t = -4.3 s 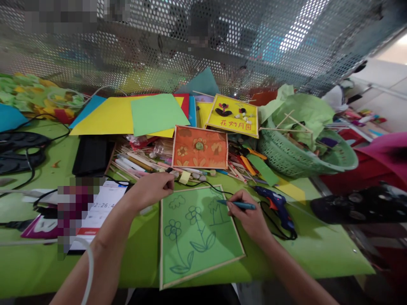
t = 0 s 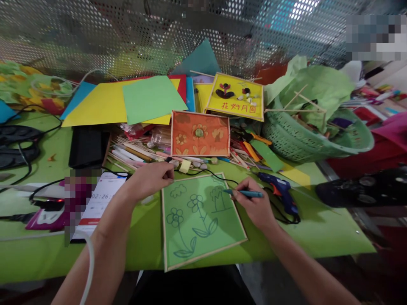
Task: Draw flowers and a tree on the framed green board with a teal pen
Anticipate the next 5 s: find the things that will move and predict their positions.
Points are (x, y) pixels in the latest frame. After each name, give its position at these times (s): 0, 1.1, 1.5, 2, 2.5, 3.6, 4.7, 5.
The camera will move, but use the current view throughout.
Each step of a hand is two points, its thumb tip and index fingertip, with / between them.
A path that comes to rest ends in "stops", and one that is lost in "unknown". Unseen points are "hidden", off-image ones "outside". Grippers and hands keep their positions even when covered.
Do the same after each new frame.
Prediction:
teal pen: (244, 193) (245, 195) (245, 196) (246, 196) (245, 197) (245, 196) (255, 186) (252, 183)
right hand: (233, 191)/(238, 194) (235, 193)/(240, 198) (235, 194)/(240, 198) (236, 195)/(240, 199) (235, 195)/(240, 200) (235, 195)/(239, 198) (245, 181)/(239, 181) (242, 179)/(237, 175)

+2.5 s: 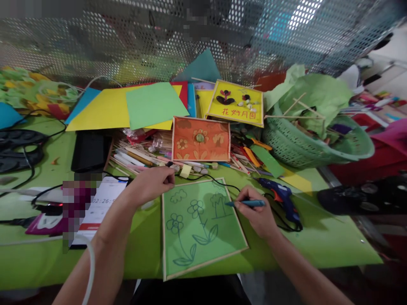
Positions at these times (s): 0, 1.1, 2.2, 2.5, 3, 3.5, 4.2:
teal pen: (245, 203) (246, 203) (256, 192) (252, 189) (248, 184) (252, 181) (263, 187)
left hand: (169, 184)/(170, 186) (170, 185)/(170, 186) (173, 183)/(173, 186) (172, 183)/(173, 186) (177, 182)/(179, 182) (189, 191)/(191, 194) (188, 185)/(189, 187)
right hand: (236, 201)/(241, 206) (235, 201)/(240, 204) (246, 187)/(240, 187) (242, 185)/(238, 181) (237, 184)/(235, 174) (243, 179)/(241, 171) (255, 182)/(246, 174)

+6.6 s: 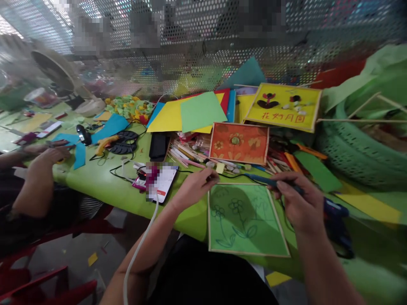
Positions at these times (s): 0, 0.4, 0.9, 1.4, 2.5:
teal pen: (275, 184) (266, 184) (251, 186) (263, 178) (178, 162)
left hand: (214, 181)/(216, 181) (228, 177)/(231, 175) (231, 184)/(232, 181) (233, 179)/(233, 170) (252, 271)/(268, 263)
right hand: (276, 183)/(274, 179) (267, 183)/(263, 182) (256, 185)/(251, 185) (272, 183)/(271, 179) (174, 194)/(169, 195)

